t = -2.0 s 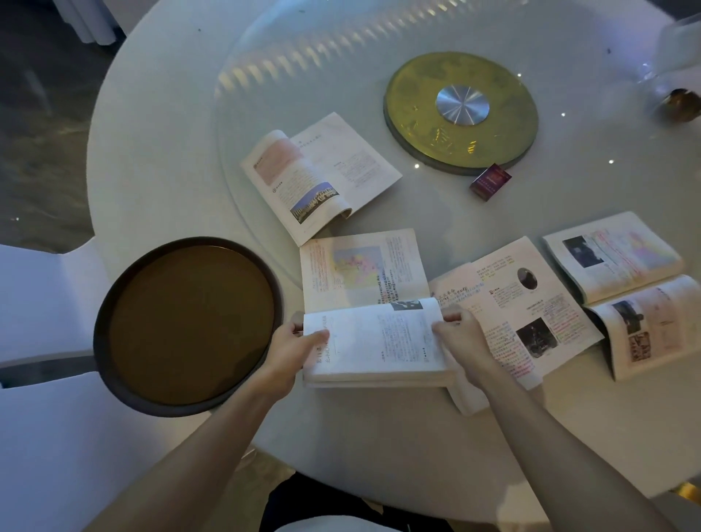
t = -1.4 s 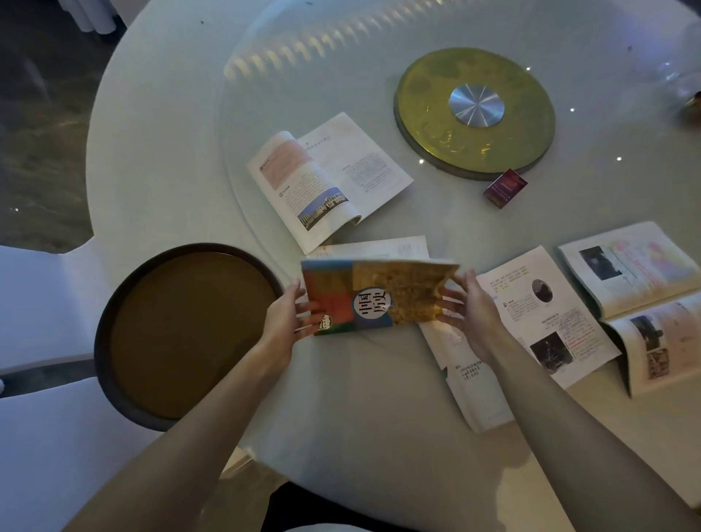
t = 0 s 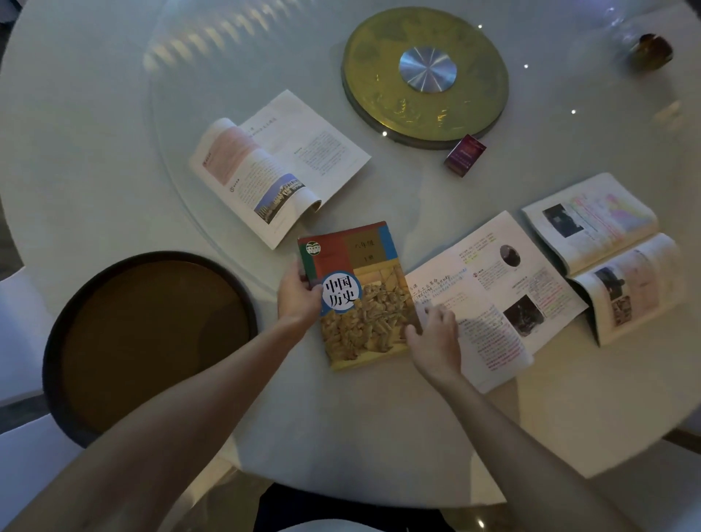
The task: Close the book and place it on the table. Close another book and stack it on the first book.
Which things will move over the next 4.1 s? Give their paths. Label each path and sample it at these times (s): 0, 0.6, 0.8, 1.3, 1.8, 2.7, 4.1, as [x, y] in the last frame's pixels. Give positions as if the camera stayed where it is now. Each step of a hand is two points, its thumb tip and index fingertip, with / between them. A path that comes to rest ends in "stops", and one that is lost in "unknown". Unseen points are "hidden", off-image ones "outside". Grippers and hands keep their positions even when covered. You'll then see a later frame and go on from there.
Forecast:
Chinese history textbook with ochre picture cover: [359, 295] [346, 291] [346, 290] [344, 285] stops
world history textbook with warship cover: [493, 298] [493, 298] [493, 298] [493, 298] [502, 306] [517, 294] [479, 320]
left hand: [321, 285]/[310, 261] [331, 295]/[318, 272] [343, 302]/[331, 276] [454, 297]/[437, 265] [475, 266]/[450, 250] [471, 240]/[465, 258] [449, 308]/[445, 297]
right hand: [410, 327]/[425, 316] [383, 340]/[392, 346] [391, 340]/[396, 344] [493, 332]/[503, 308] [514, 371]/[510, 333] [528, 342]/[523, 338] [518, 342]/[513, 346]

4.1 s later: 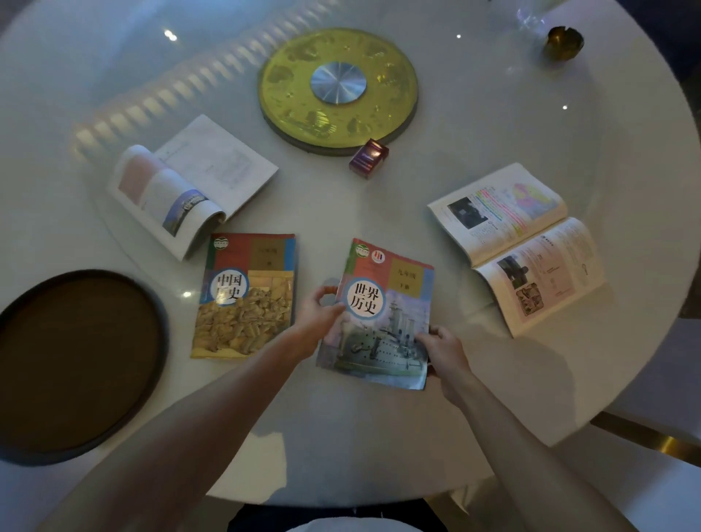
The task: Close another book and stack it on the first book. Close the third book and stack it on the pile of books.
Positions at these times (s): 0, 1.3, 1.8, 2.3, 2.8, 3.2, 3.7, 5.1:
world history textbook with warship cover: [379, 315] [256, 297] [309, 296] [324, 298] stops
Chinese history textbook with horses cover: [518, 245] [518, 245] [518, 245] [518, 245] [518, 245] [518, 245] [523, 240] [451, 270]
left hand: [341, 304]/[339, 293] [208, 296]/[215, 294] [258, 303]/[269, 302] [276, 308]/[286, 301] [313, 291]/[302, 263] [419, 265]/[401, 236] [503, 274]/[500, 234] [412, 283]/[411, 288]
right hand: [411, 333]/[411, 338] [293, 297]/[292, 307] [343, 303]/[337, 309] [350, 305]/[349, 303] [362, 310]/[379, 297] [459, 289]/[484, 269] [561, 262]/[582, 244] [535, 277]/[532, 280]

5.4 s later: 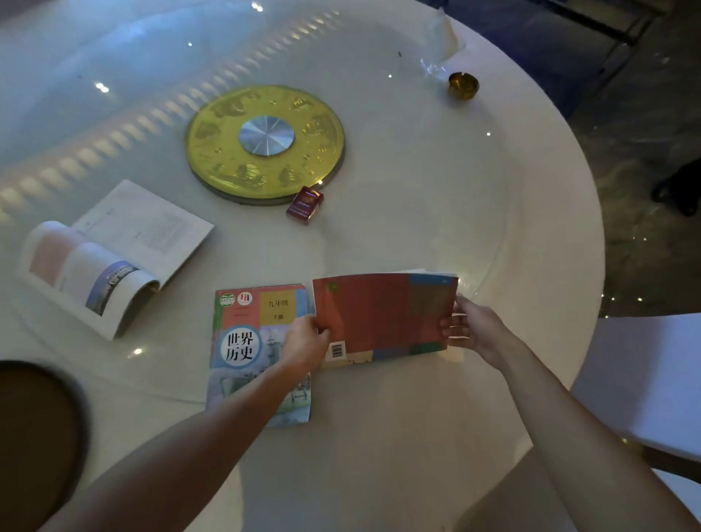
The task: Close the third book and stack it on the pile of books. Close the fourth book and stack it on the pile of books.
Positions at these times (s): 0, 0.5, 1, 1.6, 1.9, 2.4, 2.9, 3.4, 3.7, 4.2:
Chinese history textbook with horses cover: [384, 317] [377, 319] [378, 315] [372, 276] [319, 286] [264, 337] [263, 355] [259, 355] [250, 353] [244, 336]
left hand: [330, 331]/[334, 332] [348, 338]/[322, 301] [386, 365]/[385, 331] [327, 303]/[333, 298] [280, 300]/[284, 291] [226, 340]/[227, 331] [221, 362]/[224, 343] [217, 366]/[222, 358] [216, 362]/[219, 355] [205, 332]/[208, 333]
right hand: [453, 294]/[442, 315] [441, 321]/[448, 323] [434, 328]/[438, 327] [394, 289]/[410, 287] [348, 303]/[347, 304] [303, 339]/[307, 340] [302, 359]/[306, 363] [304, 354]/[305, 367] [293, 351]/[296, 365] [285, 326]/[296, 329]

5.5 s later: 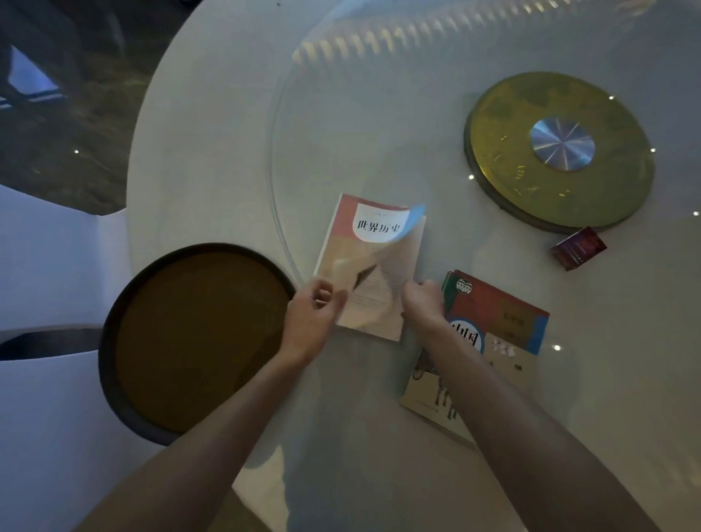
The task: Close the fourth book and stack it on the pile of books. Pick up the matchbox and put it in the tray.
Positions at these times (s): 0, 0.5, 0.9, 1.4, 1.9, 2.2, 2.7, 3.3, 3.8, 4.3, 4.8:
world history book with plain tan cover: [368, 268] [366, 267] [364, 279] [460, 299] [475, 357] [474, 357] [474, 358] stops
small red matchbox: [578, 248] [578, 248] [578, 248] [578, 248] [578, 248] [578, 248] [578, 248] [578, 248] [581, 248] [577, 259] [449, 263]
left hand: [344, 292]/[339, 299] [338, 302]/[322, 278] [339, 271]/[339, 267] [431, 292]/[434, 285] [434, 356]/[432, 346] [432, 366]/[429, 363] [436, 359]/[430, 355] [558, 276]/[543, 251] [569, 256]/[555, 238] [558, 257]/[553, 254] [433, 273]/[430, 267]
right hand: [407, 285]/[403, 292] [394, 288]/[392, 304] [396, 297]/[394, 305] [500, 324]/[488, 319] [513, 385]/[521, 386] [510, 386]/[519, 389] [512, 385]/[522, 402] [591, 305]/[600, 297] [598, 263]/[605, 240] [592, 263]/[597, 255] [468, 266]/[471, 255]

